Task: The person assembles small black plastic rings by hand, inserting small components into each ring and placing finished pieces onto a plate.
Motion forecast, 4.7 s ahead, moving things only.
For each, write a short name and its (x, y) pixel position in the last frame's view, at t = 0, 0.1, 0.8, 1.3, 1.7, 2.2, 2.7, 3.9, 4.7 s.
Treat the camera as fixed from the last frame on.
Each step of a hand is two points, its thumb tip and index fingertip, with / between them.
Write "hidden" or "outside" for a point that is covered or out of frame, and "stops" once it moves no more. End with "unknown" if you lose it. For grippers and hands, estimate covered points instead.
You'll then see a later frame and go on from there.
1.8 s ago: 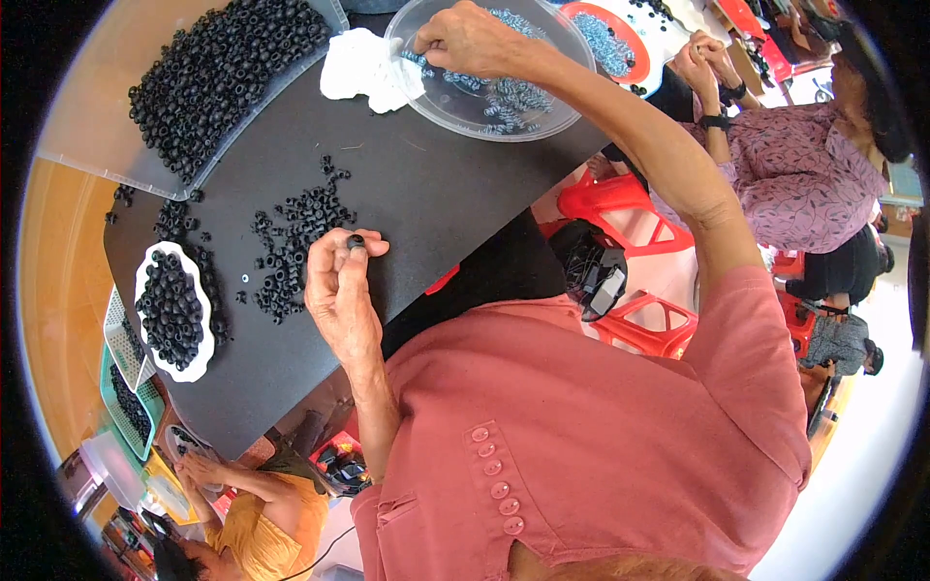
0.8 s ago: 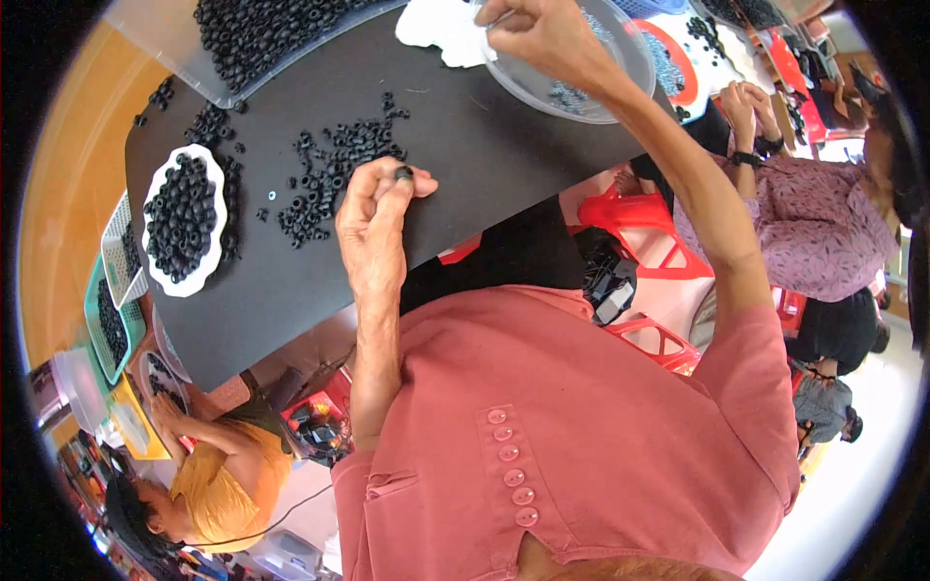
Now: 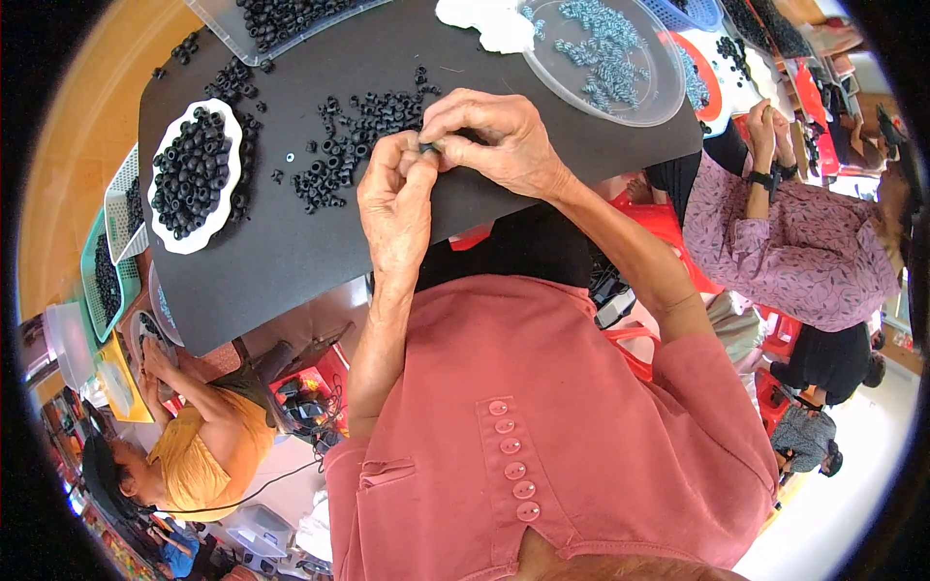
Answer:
left hand: (426, 153)/(427, 146) (423, 151)/(428, 143) (422, 146)/(431, 134) (414, 151)/(422, 136) (415, 152)/(422, 137) (418, 152)/(423, 136) (418, 157)/(421, 139) (424, 152)/(427, 136) (412, 151)/(415, 129)
right hand: (444, 145)/(432, 137) (440, 144)/(429, 138) (432, 128)/(418, 119) (455, 95)/(444, 78) (446, 90)/(435, 70) (438, 136)/(419, 133) (447, 145)/(429, 139) (440, 152)/(424, 136) (436, 157)/(419, 125)

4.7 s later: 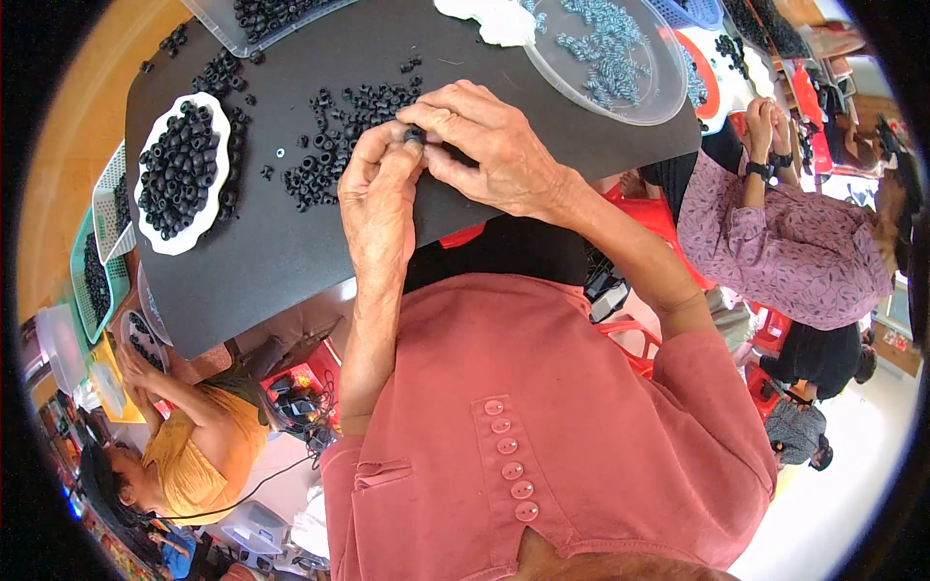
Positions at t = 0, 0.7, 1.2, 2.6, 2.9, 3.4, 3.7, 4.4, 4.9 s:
left hand: (403, 148)/(406, 124) (421, 152)/(416, 131) (420, 148)/(422, 126) (405, 149)/(411, 132) (408, 146)/(414, 130) (421, 157)/(419, 137) (422, 156)/(417, 137) (410, 146)/(416, 125) (417, 143)/(427, 129)
right hand: (428, 153)/(410, 121) (430, 145)/(417, 125) (443, 127)/(432, 117) (428, 163)/(420, 128) (434, 153)/(422, 130) (444, 143)/(431, 131) (442, 145)/(429, 133) (432, 160)/(418, 128) (439, 149)/(428, 123)

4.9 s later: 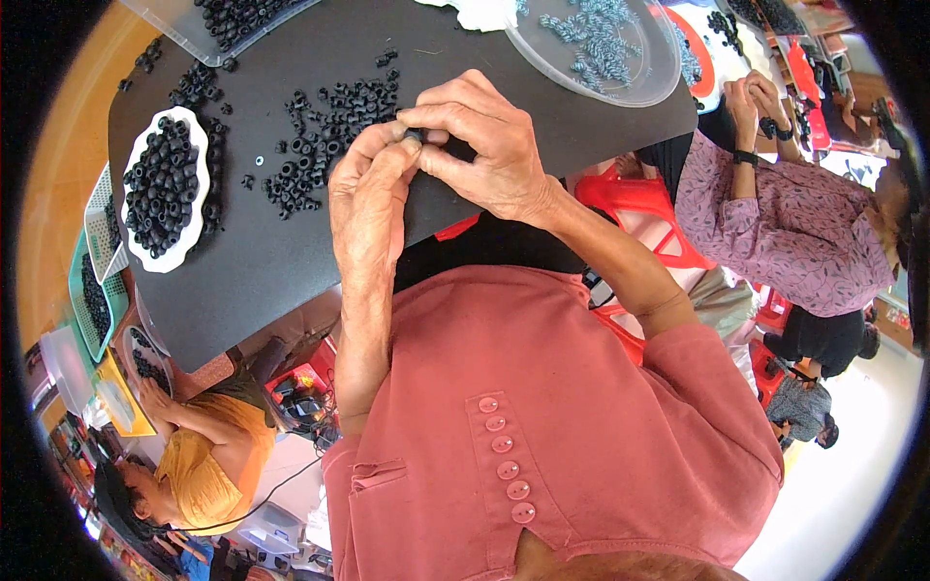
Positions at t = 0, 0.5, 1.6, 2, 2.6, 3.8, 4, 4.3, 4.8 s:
black plastic ring: (414, 135) (410, 138) outside hidden hidden hidden hidden hidden hidden
left hand: (400, 144)/(409, 127) (391, 147)/(406, 130) (711, 575)/outside (558, 287)/(579, 254) (394, 183)/(405, 176) (153, 263)/(138, 246) stops
right hand: (424, 147)/(409, 122) (417, 152)/(404, 125) outside outside (242, 137)/(219, 111) (198, 128)/(196, 125) (193, 125)/(192, 123) (169, 100)/(164, 101) (193, 117)/(199, 109)

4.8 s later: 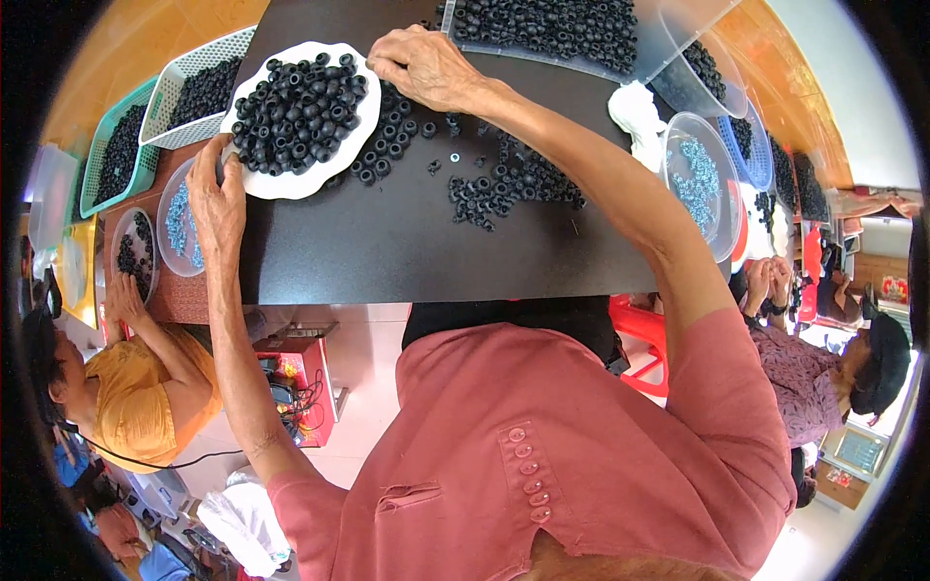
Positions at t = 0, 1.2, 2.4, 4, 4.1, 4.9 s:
white scalloped plate of black rings: (301, 119) (287, 113) (299, 114) (327, 117) stops
bunch of loose black rings: (389, 137) (389, 137) (459, 129) (483, 129) stops
left hand: (227, 160)/(223, 138) (213, 133)/(211, 113) (221, 132)/(227, 120) (249, 141)/(254, 130) stops
right hand: (373, 67)/(375, 63) (353, 70)/(352, 63) (392, 88)/(387, 70) (433, 40)/(427, 27) (435, 39)/(429, 26) (420, 55)/(419, 37)

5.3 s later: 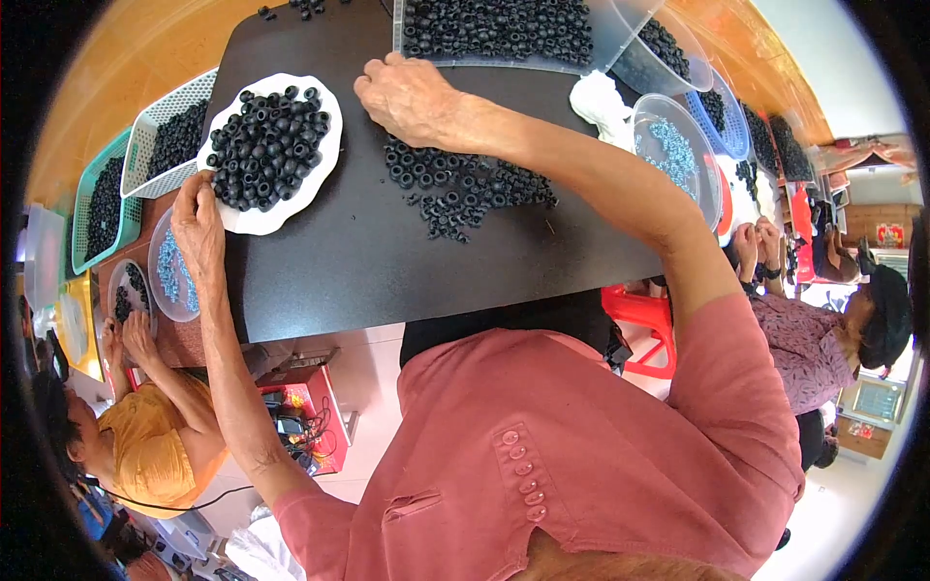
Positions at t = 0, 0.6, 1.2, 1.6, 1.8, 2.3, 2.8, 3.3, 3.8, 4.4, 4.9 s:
bunch of loose black rings: (421, 157) (425, 152) (452, 108) (431, 129) stops
left hand: (201, 187)/(206, 175) (202, 188)/(206, 174) (201, 189)/(205, 173) (204, 182)/(209, 167) (200, 183)/(205, 168) (183, 191)/(180, 180) (449, 255)/(452, 240) (467, 254)/(469, 242) (473, 257)/(476, 243) (416, 265)/(404, 232) (355, 261)/(357, 248)
right hand: (377, 103)/(372, 87) (403, 96)/(406, 93) (388, 175)/(383, 154) (422, 217)/(411, 186) (396, 265)/(386, 246) (454, 252)/(452, 234) (510, 241)/(507, 232) (514, 229)/(507, 222) (522, 232)/(512, 224) (522, 228)/(515, 221) (526, 235)/(519, 226)

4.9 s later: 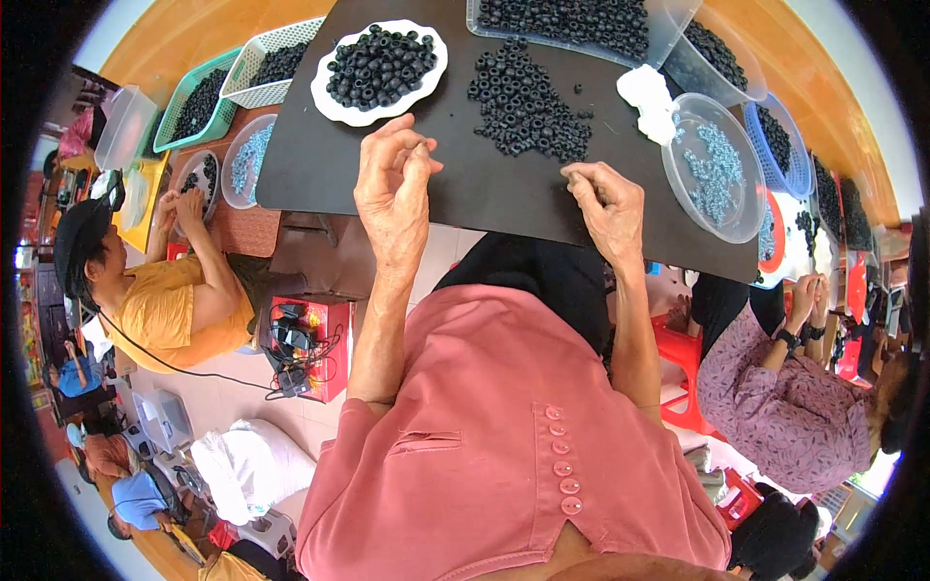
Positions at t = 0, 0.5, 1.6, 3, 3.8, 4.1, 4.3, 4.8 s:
black plastic ring: hidden hidden hidden (542, 132) (561, 163) (557, 165) (559, 166) (540, 165)
left hand: (422, 146)/(426, 136) (448, 150)/(452, 146) (548, 177)/(555, 189) (528, 143)/(536, 144) (556, 172)/(559, 157) (554, 175)/(559, 164) (558, 175)/(562, 162) (539, 171)/(545, 160)
right hand: (574, 182)/(570, 173) (572, 186)/(567, 177) (583, 162)/(578, 152) (556, 140)/(551, 118) (577, 175)/(574, 162) (575, 178)/(572, 168) (573, 179)/(571, 169) (592, 172)/(597, 160)

